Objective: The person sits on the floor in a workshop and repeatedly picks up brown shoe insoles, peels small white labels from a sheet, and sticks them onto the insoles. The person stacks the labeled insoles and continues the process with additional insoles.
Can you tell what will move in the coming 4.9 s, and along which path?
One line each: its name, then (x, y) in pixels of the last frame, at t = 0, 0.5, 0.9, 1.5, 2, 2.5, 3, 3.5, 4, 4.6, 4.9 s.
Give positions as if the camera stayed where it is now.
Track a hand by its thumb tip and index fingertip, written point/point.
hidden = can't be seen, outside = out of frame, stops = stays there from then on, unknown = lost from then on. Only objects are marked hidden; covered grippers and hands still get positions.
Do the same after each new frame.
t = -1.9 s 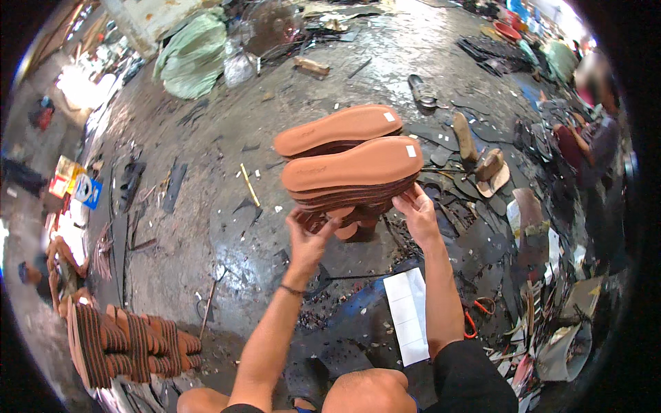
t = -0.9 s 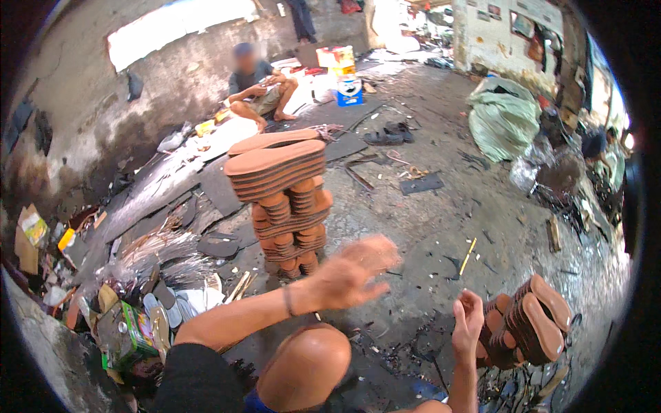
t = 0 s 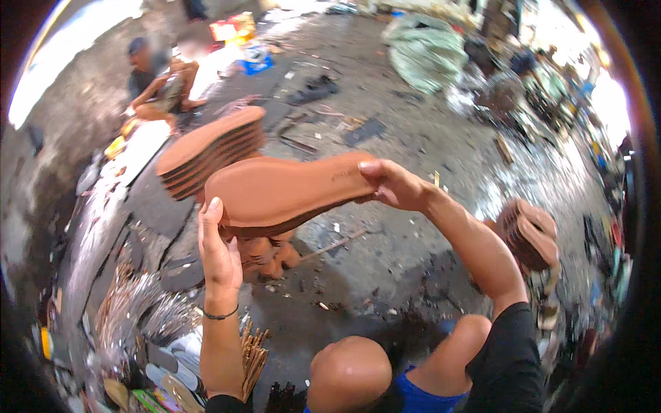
white label sheet: (479, 353) (479, 353) (464, 358) (472, 357) (468, 360) (467, 360) (449, 288) (420, 279) stops
bunch of brown insoles: (289, 192) (426, 284) (423, 310) stops
left hand: (211, 203)/(221, 192) (409, 286)/(401, 275) (397, 285)/(395, 261) (356, 180)/(345, 167) (363, 189)/(352, 174) (394, 210)/(369, 189) (402, 280)/(406, 281) (388, 296)/(392, 300) (394, 304)/(395, 303) stops
right hand: (361, 165)/(339, 167) (411, 330)/(416, 311) (466, 358)/(484, 348) (475, 351)/(494, 345) (470, 354)/(491, 352) (471, 355)/(489, 351) (457, 310)/(458, 299) (409, 320)/(411, 307) (410, 308)/(410, 306) stops

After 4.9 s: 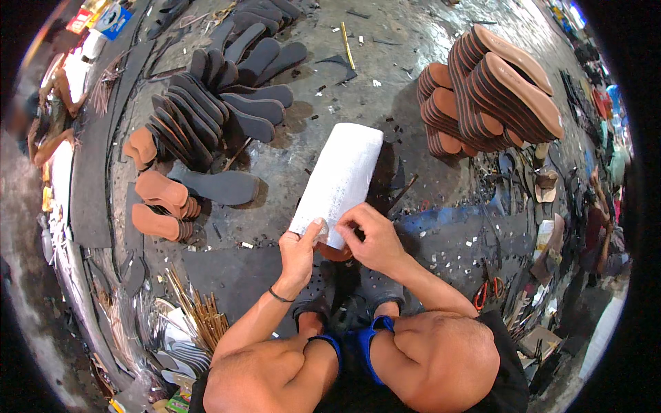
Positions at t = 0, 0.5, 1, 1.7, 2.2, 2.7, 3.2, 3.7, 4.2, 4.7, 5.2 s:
white label sheet: (338, 184) (338, 180) (334, 180) (342, 178) (420, 260) (432, 242) stops
brown insole: hidden hidden hidden hidden hidden (344, 186) (282, 171) (276, 170) (276, 170) hidden hidden
brown insole: hidden hidden hidden hidden hidden hidden (342, 199) (328, 186) (280, 170) (280, 170) hidden
brown insole: hidden hidden hidden hidden hidden hidden hidden hidden (325, 170) (268, 173) (268, 173)
brown insole: hidden hidden hidden hidden hidden hidden hidden hidden hidden (337, 210) (277, 196)
left hand: (319, 219)/(320, 217) (322, 221)/(324, 219) (326, 219)/(329, 218) (337, 224)/(339, 223) (397, 313)/(393, 306) (362, 199)/(344, 159) (340, 202)/(315, 157) (343, 198)/(312, 155) (341, 209)/(318, 171) (355, 206)/(333, 167) (337, 199)/(320, 158)
right hand: (342, 229)/(344, 222) (340, 222)/(340, 196) (345, 231)/(342, 203) (350, 231)/(341, 205) (387, 164)/(400, 142) (353, 155)/(366, 137) (356, 163)/(367, 154) (364, 159)/(373, 155) (358, 159)/(367, 157) (339, 169)/(352, 160) (354, 166)/(355, 172)

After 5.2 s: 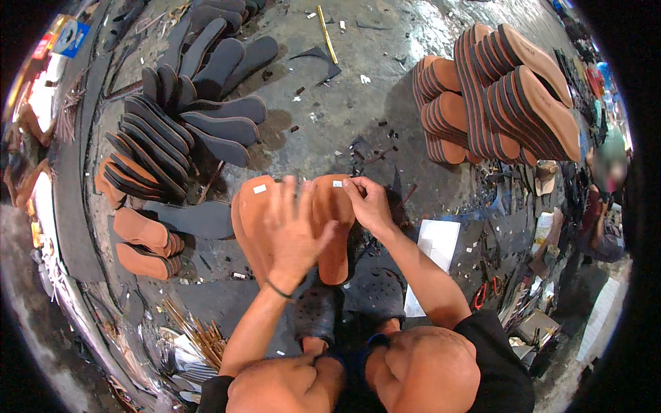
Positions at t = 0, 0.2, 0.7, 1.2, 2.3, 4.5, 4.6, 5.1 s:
white label sheet: (433, 261) (433, 261) (429, 269) (392, 222) (323, 242) (403, 265) (430, 278) (439, 247)
brown insole: (262, 225) (264, 226) (269, 220) (250, 236) stops
left hand: (329, 223)/(306, 182) (352, 226)/(334, 185) (300, 230)/(273, 189) (345, 256)/(348, 234) (317, 246)/(304, 230) (403, 316)/(407, 299) (402, 315)/(403, 299) (348, 224)/(328, 187)
right hand: (345, 181)/(346, 185) (340, 180)/(351, 183) (443, 257)/(455, 254) (423, 169)/(408, 163) (336, 256)/(343, 249) (378, 214)/(389, 190) (359, 193)/(369, 177) (334, 175)/(349, 161)

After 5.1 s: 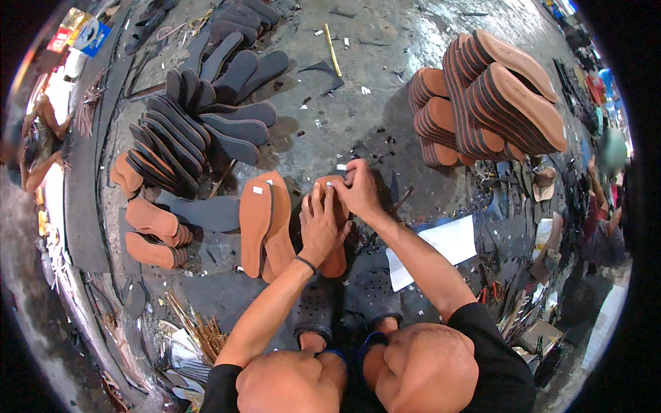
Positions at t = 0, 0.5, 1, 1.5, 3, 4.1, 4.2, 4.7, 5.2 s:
bunch of brown insoles: (330, 225) (262, 218) (309, 183) (316, 209) (541, 83) stops
brown insole: (255, 226) (241, 225) hidden hidden hidden hidden hidden hidden hidden
left hand: (350, 223)/(332, 187) (257, 244)/(226, 227) (301, 227)/(310, 219) (330, 247)/(306, 182) (219, 253)/(207, 224) outside/(245, 1) outside/(240, 8) outside outside/(302, 3)
right hand: (338, 178)/(353, 165) (264, 241)/(282, 217) (309, 220)/(342, 175) (312, 232)/(324, 184) (571, 52)/(572, 72) outside (273, 1)/outside outside outside

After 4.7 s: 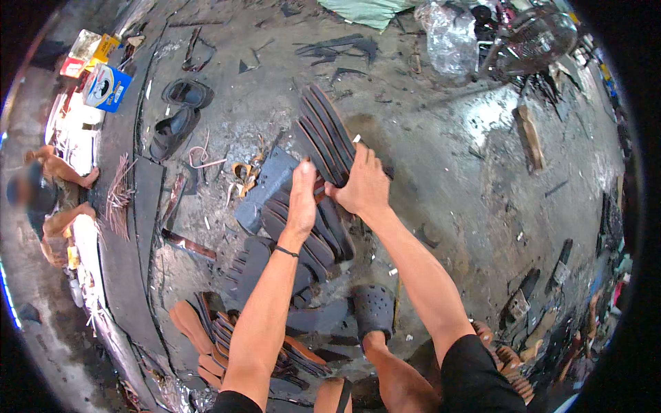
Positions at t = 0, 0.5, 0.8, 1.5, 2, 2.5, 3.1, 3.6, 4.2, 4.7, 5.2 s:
white label sheet: (411, 412) (411, 412) (411, 412) (411, 412) (411, 412) (412, 400) outside outside stops
bunch of brown insoles: (328, 136) outside outside (362, 412) outside stops
brown insole: hidden hidden hidden hidden (363, 411) outside (321, 405) stops
left hand: (307, 163)/(312, 163) outside/(376, 376) outside/(365, 389) (363, 410)/(349, 389) (372, 406)/(370, 392) (366, 406)/(355, 392) (341, 412)/(345, 402) (344, 408)/(345, 400) outside/(348, 405) outside/(346, 403) (344, 410)/(345, 401)
right hand: (331, 186)/(361, 149) outside outside/(406, 410) (381, 387)/(378, 380) (375, 386)/(377, 381) (417, 379)/(433, 375) outside outside/(362, 410) outside/(363, 409) outside/(372, 410) outside

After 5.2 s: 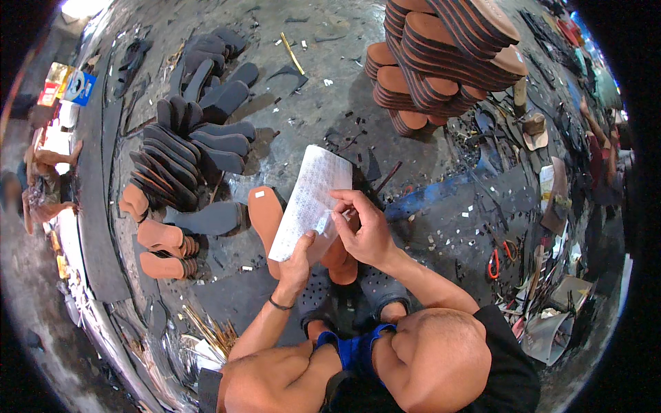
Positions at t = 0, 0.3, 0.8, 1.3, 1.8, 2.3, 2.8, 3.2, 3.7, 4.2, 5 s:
white label sheet: (312, 203) (313, 196) (311, 196) (310, 204) (331, 209) (381, 252) (426, 292) stops
bunch of brown insoles: (338, 248) (338, 248) (338, 248) (338, 248) (338, 248) (338, 248) (338, 248) (338, 248) (338, 248) (338, 248) (333, 221)
brown insole: hidden hidden hidden hidden hidden (317, 207) (317, 197) (260, 189) stops
brown insole: hidden hidden hidden hidden hidden hidden hidden (323, 215) (342, 231) (320, 237) (275, 232)
left hand: (309, 235)/(307, 224) (313, 233)/(306, 220) (312, 230)/(305, 218) (309, 224)/(306, 218) (347, 235)/(345, 221) (367, 251)/(339, 211) (365, 224)/(337, 183) (329, 217)/(293, 187) (367, 243)/(337, 207) (338, 226)/(310, 190) (356, 229)/(328, 187)
right hand: (333, 220)/(335, 193) (328, 223)/(329, 192) (329, 223)/(323, 196) (335, 224)/(334, 196) (356, 212)/(370, 171) (361, 177)/(372, 159) (345, 179)/(356, 160) (347, 169)/(356, 153) (352, 187)/(359, 167) (355, 182)/(365, 172) (355, 180)/(362, 180)

